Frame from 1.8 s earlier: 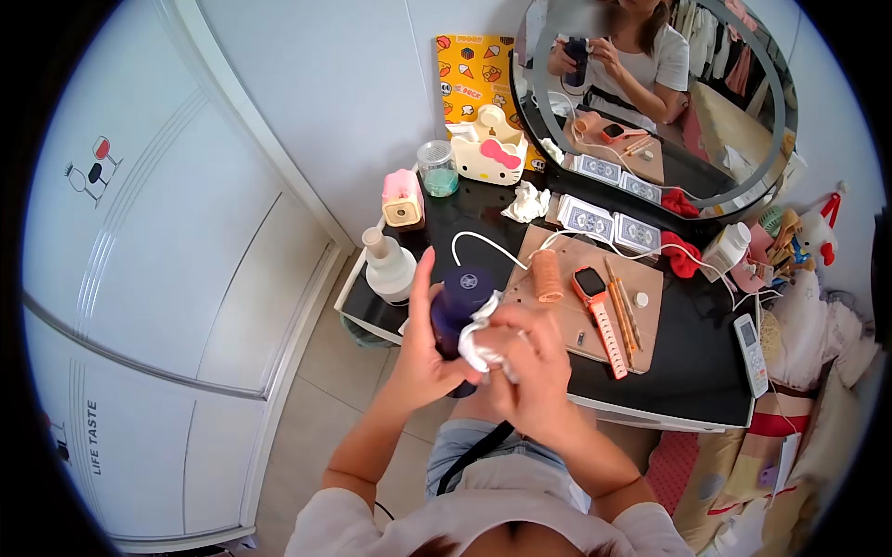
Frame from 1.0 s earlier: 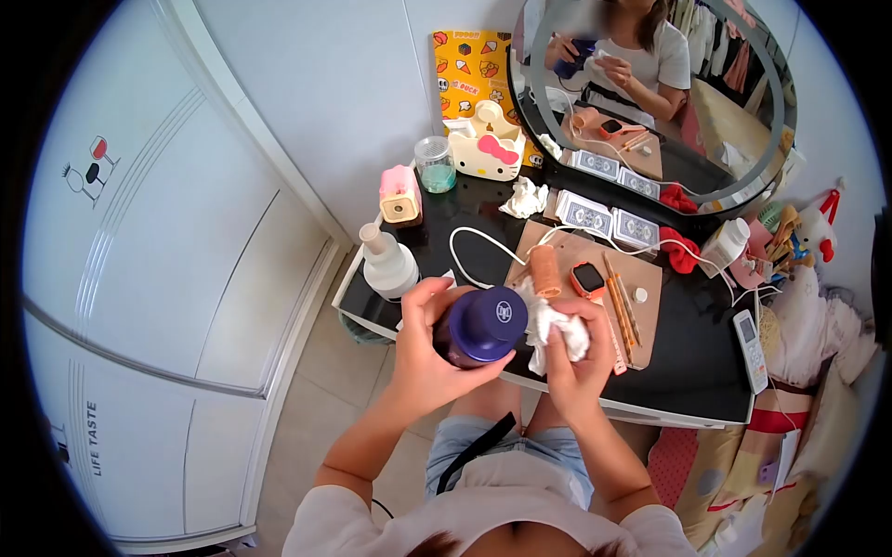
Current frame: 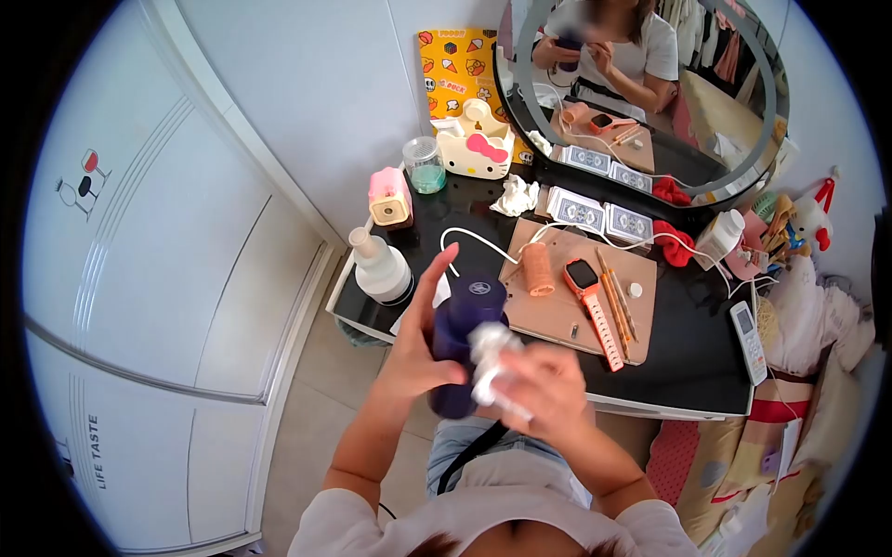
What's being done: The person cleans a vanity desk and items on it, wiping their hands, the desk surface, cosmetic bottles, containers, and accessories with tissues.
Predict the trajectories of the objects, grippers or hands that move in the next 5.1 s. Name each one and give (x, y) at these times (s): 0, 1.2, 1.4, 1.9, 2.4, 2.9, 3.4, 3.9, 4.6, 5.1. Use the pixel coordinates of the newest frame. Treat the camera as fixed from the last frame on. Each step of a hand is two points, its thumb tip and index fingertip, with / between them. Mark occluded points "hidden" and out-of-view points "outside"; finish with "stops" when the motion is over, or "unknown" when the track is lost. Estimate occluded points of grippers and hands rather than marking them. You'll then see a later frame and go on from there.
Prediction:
dark blue bottle: (461, 348) (396, 99) (407, 108) (413, 110) (413, 115) (416, 119) (418, 118) (416, 116) (421, 116) (419, 105)
crumpled white tissue: (493, 365) (526, 323) (531, 310) (518, 307) (523, 312) (519, 305) (513, 304) (520, 299) (524, 300) (528, 284)
left hand: (470, 381)/(457, 252) (399, 92)/(387, 82) (413, 107)/(405, 92) (419, 115)/(406, 93) (417, 142)/(409, 122) (417, 149)/(412, 121) (419, 154)/(417, 123) (426, 155)/(423, 125) (428, 153)/(419, 127) (409, 133)/(397, 115)
right hand: (496, 384)/(489, 373) (527, 317)/(527, 303) (533, 302)/(535, 289) (518, 302)/(520, 289) (524, 305)/(526, 295) (518, 298)/(520, 288) (511, 296)/(513, 285) (519, 292)/(522, 282) (523, 293)/(524, 283) (531, 279)/(531, 260)

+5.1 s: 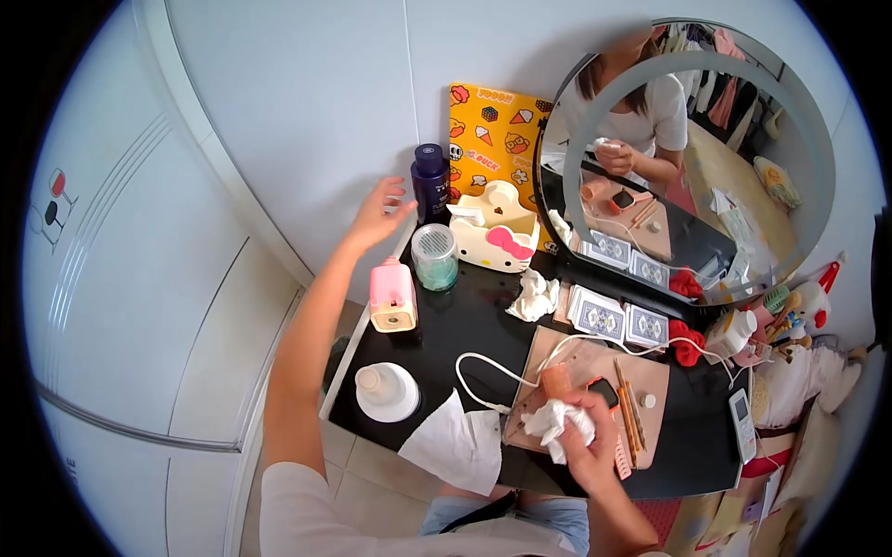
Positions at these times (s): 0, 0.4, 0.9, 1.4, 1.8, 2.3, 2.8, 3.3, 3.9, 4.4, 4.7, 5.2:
crumpled white tissue: (557, 425) (555, 301) (523, 270) (584, 279) (492, 317) (483, 314) (467, 341) stops
crumpled off-white tissue: (534, 297) (534, 297) (534, 297) (534, 297) (481, 315) (467, 317) (435, 350) stops
clear jar with green contents: (435, 258) (436, 257) (420, 230) stops
bunch of thin gold makeup brushes: (629, 411) hidden hidden hidden hidden hidden hidden (624, 402) (637, 401) (643, 406) (651, 377) (546, 218)
left hand: (416, 208)/(402, 181) (440, 274)/(433, 222) (420, 242)/(415, 198) (390, 238)/(385, 210) (372, 284)/(376, 273) (333, 339)/(347, 334) (335, 392)/(321, 360) (573, 478)/(580, 470) (625, 439)/(626, 434) (656, 409)/(651, 405) (631, 393)/(633, 379) (510, 354)/(494, 325)
right hand: (562, 421)/(563, 401) (555, 300)/(546, 278) (519, 271)/(524, 242) (580, 276)/(579, 262) (504, 340)/(484, 331) (478, 323)/(492, 281) (517, 309)/(506, 293) (629, 437)/(644, 427) (645, 428)/(649, 427) (664, 431)/(658, 430) (657, 405)/(654, 389) (575, 198)/(578, 194)

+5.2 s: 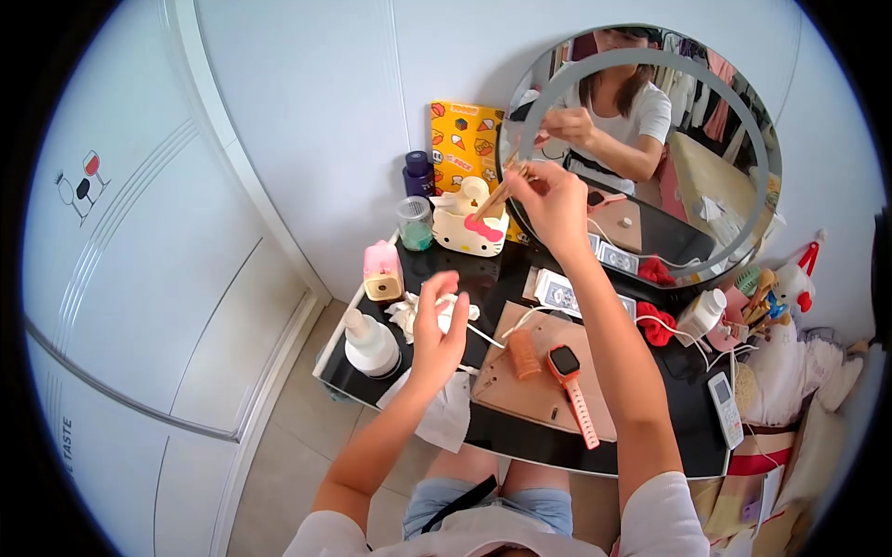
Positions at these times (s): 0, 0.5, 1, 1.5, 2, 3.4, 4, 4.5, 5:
frosted bottle with beige cap: (364, 336) (364, 336) (364, 336) (368, 335) (467, 360) (505, 394) (491, 385) (477, 376) (499, 393)
white tissue sheet: (443, 415) (443, 415) (443, 415) (443, 415) (429, 401) (479, 357) (527, 352) (499, 393) (526, 379)
left hand: (466, 299)/(454, 277) (431, 361)/(427, 345) (389, 358)/(341, 323) (401, 362)/(353, 321) (422, 404)/(406, 378) (471, 393)/(488, 371) (452, 397)/(482, 357) (492, 410)/(483, 362) (485, 418)/(517, 395)
right hand: (511, 175)/(517, 174) (491, 210)/(500, 210) (461, 296)/(457, 286) (371, 357)/(364, 313) (457, 385)/(467, 343) (498, 430)/(512, 349) (474, 417)/(511, 370) (495, 419)/(500, 405) (531, 396)/(528, 388)

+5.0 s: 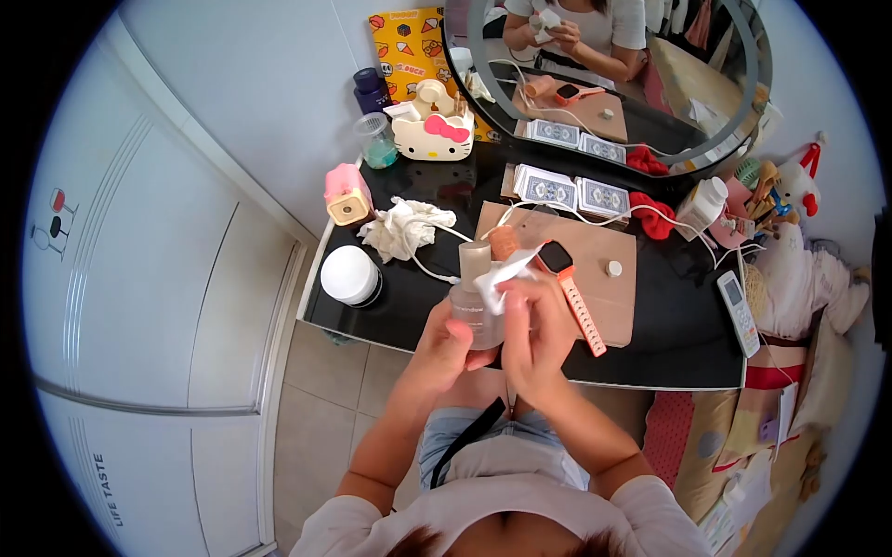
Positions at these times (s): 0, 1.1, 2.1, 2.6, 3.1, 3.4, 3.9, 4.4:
frosted bottle with beige cap: (477, 298) (483, 321) (461, 302) (480, 305) (498, 298) (481, 285) (491, 284) (506, 287)
white tissue sheet: (506, 277) (513, 270) (508, 309) (494, 254) (465, 258) (524, 260) (597, 308) (578, 301)
left hand: (454, 326)/(499, 298) (440, 284)/(505, 305) (410, 294)/(472, 292) (473, 299)/(510, 333) (471, 296)/(525, 318) (436, 285)/(508, 296) (470, 291)/(526, 303) (455, 278)/(530, 294)
right hand: (512, 295)/(506, 285) (512, 295)/(496, 293) (470, 350)/(496, 338) (503, 269)/(497, 281) (497, 319)/(486, 267) (504, 301)/(515, 283) (617, 298)/(626, 279) (579, 315)/(598, 282)

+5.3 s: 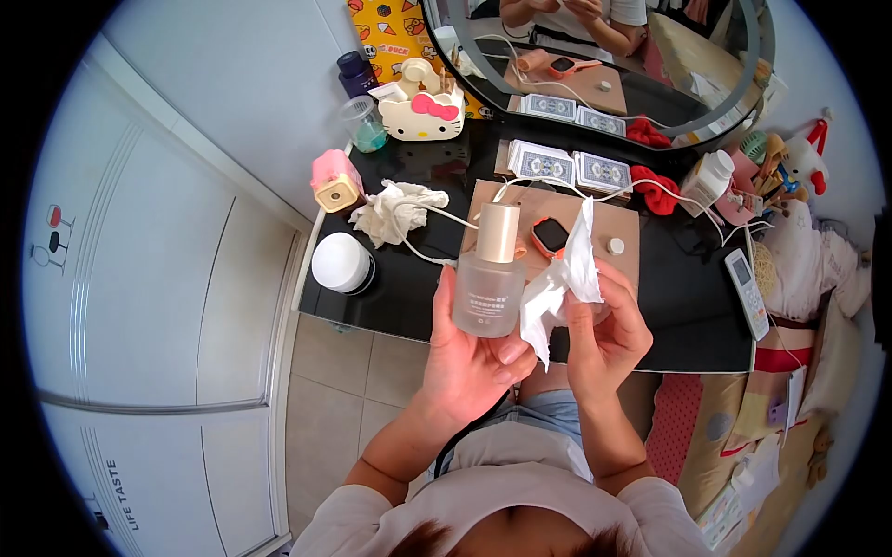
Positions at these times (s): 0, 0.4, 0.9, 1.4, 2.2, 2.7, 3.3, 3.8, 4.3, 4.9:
frosted bottle with beige cap: (491, 277) (490, 278) (492, 281) (493, 290) (454, 275) (482, 315) (457, 132) (473, 129) (464, 122) (461, 140)
white tissue sheet: (563, 283) (572, 282) (570, 296) (522, 254) (522, 300) (514, 270) (564, 202) (598, 207) (538, 133) (437, 144)
left hand: (432, 267)/(511, 285) (430, 271)/(516, 278) (431, 276)/(508, 268) (520, 331)/(502, 269) (479, 303)/(441, 250) (501, 351)/(481, 283) (474, 150)/(451, 124) (485, 147)/(456, 125) (485, 152)/(460, 142) (425, 137)/(425, 125)
right hand: (569, 298)/(576, 274) (574, 299)/(588, 270) (575, 329)/(590, 294) (537, 296)/(527, 258) (525, 324)/(524, 317) (516, 292)/(519, 285) (545, 195)/(541, 188) (584, 189)/(592, 191) (526, 126)/(528, 115) (457, 159)/(465, 126)

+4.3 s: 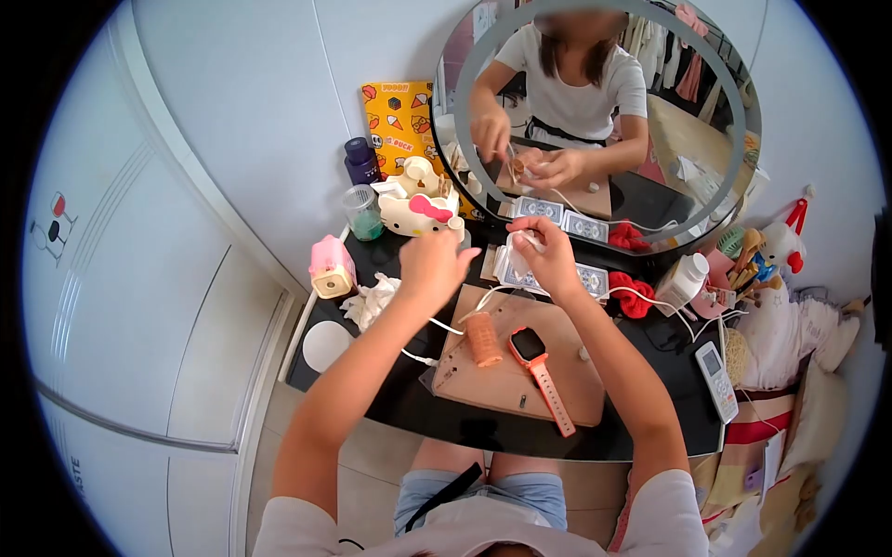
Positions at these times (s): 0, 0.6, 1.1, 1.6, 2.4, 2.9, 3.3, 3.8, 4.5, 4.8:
frosted bottle with beige cap: (457, 231) (453, 245) (426, 256) stops
white tissue sheet: (524, 246) (431, 254) (493, 228) (492, 219) (559, 243) (634, 259) (558, 239) (512, 228) (636, 260) (650, 264)
left hand: (474, 262)/(452, 250) (421, 246)/(421, 235) (488, 229)/(486, 218) (494, 227)/(489, 219) (586, 258)/(585, 258) (637, 273)/(643, 270) (545, 249)/(561, 245) (506, 234)/(510, 233) (632, 268)/(636, 264) (645, 256)/(647, 240)
right hand: (514, 239)/(516, 228) (447, 261)/(457, 229) (514, 240)/(507, 239) (537, 262)/(532, 257) (613, 308)/(609, 293) (634, 308)/(638, 292) (632, 308)/(635, 292) (626, 307)/(632, 292) (590, 320)/(593, 300) (592, 320)/(595, 303)

